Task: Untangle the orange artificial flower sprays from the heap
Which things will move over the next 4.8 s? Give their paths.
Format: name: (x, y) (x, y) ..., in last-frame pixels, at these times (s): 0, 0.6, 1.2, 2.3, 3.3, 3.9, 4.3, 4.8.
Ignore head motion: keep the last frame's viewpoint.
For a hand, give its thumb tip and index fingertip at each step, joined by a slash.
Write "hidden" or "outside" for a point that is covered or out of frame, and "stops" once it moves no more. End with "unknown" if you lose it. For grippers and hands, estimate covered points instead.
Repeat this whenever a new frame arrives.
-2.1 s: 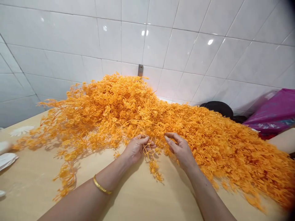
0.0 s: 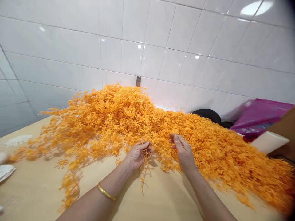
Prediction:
left hand: (148, 144)/(149, 144) (149, 141)/(144, 147) (147, 140)/(142, 147) (149, 144)/(151, 146) (148, 143)/(150, 144) (152, 146)/(153, 149) (151, 146)/(153, 149) (154, 147)/(152, 153)
right hand: (173, 137)/(169, 137) (156, 148)/(156, 153) (162, 143)/(160, 144) (153, 150)/(153, 154) (148, 157)/(150, 153) (155, 160)/(157, 167) (157, 149)/(156, 147) (156, 149)/(158, 154)

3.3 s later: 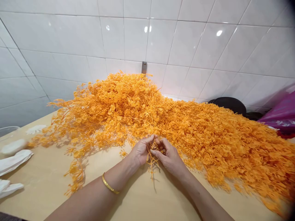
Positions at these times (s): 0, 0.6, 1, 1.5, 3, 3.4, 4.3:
left hand: (154, 135)/(156, 137) (158, 138)/(159, 142) (157, 139)/(159, 142) (160, 140)/(158, 146) (166, 145)/(159, 149) (166, 144)/(162, 151) (167, 147)/(159, 152)
right hand: (154, 150)/(156, 147) (160, 155)/(162, 162) (163, 142)/(162, 140) (162, 142)/(165, 148) (177, 133)/(179, 140) (176, 133)/(176, 138) (201, 128)/(201, 135)

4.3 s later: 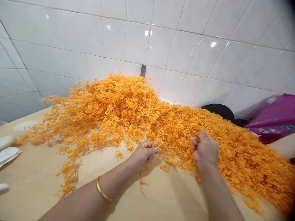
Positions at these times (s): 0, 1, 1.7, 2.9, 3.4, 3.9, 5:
orange artificial flower spray: (148, 150) (150, 149) (147, 152) (149, 151) (147, 162) (148, 163) (145, 161)
left hand: (162, 149)/(154, 153) (158, 144)/(157, 145) (157, 145)/(153, 144) (151, 136)/(153, 131) (158, 144)/(155, 148) (155, 140)/(154, 147) (151, 136)/(150, 145)
right hand: (194, 132)/(193, 139) (168, 140)/(168, 139) (165, 143)/(166, 139) (167, 145)/(168, 150) (163, 143)/(163, 147) (163, 142)/(165, 146) (155, 145)/(155, 144)

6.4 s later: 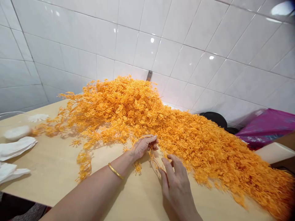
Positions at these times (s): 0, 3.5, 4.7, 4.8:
orange artificial flower spray: (86, 157) (129, 137) (148, 150) (144, 153)
left hand: (157, 136)/(158, 143) (165, 145)/(163, 133) (148, 133)/(150, 138) (144, 136)/(148, 140)
right hand: (163, 170)/(161, 159) (169, 134)/(169, 131) (165, 141)/(162, 141) (166, 141)/(163, 141)

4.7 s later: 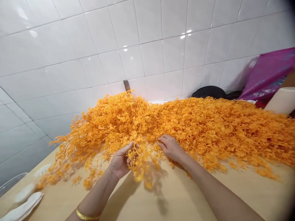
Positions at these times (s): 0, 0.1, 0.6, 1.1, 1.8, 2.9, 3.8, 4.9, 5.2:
orange artificial flower spray: (142, 160) (140, 164) (141, 165) (144, 168) (149, 171) (151, 159) (157, 175) (151, 178) (152, 181)
left hand: (133, 144)/(137, 147) (131, 149)/(136, 150) (132, 152)/(135, 153) (131, 168)/(122, 183) (154, 158)/(150, 146) (135, 183)/(139, 173) (165, 156)/(162, 160) (158, 152)/(159, 155) (159, 154)/(157, 159)
right hand: (158, 142)/(157, 143) (161, 141)/(159, 142) (151, 157)/(156, 163) (152, 150)/(155, 157) (156, 149)/(154, 147) (171, 131)/(171, 130) (165, 138)/(160, 136) (155, 150)/(156, 154) (170, 133)/(171, 138)

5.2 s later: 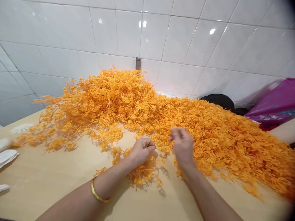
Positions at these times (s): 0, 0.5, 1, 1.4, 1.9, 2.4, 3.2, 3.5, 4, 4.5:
orange artificial flower spray: (144, 170) (144, 165) (145, 165) (145, 162) (153, 152) (150, 163) (150, 169) (152, 169) (148, 173) (148, 176)
left hand: (158, 146)/(154, 150) (154, 138)/(151, 142) (151, 132)/(151, 141) (146, 127)/(152, 134) (155, 145)/(152, 146) (155, 149)/(148, 150) (160, 152)/(154, 157) (160, 151)/(154, 156) (155, 157)/(150, 161) (157, 159)/(152, 161)
right hand: (177, 128)/(175, 134) (162, 134)/(160, 133) (184, 127)/(188, 122) (153, 142)/(155, 146) (165, 134)/(167, 138) (196, 124)/(197, 124) (173, 129)/(176, 139) (178, 127)/(180, 138) (206, 124)/(205, 131) (152, 142)/(155, 149)

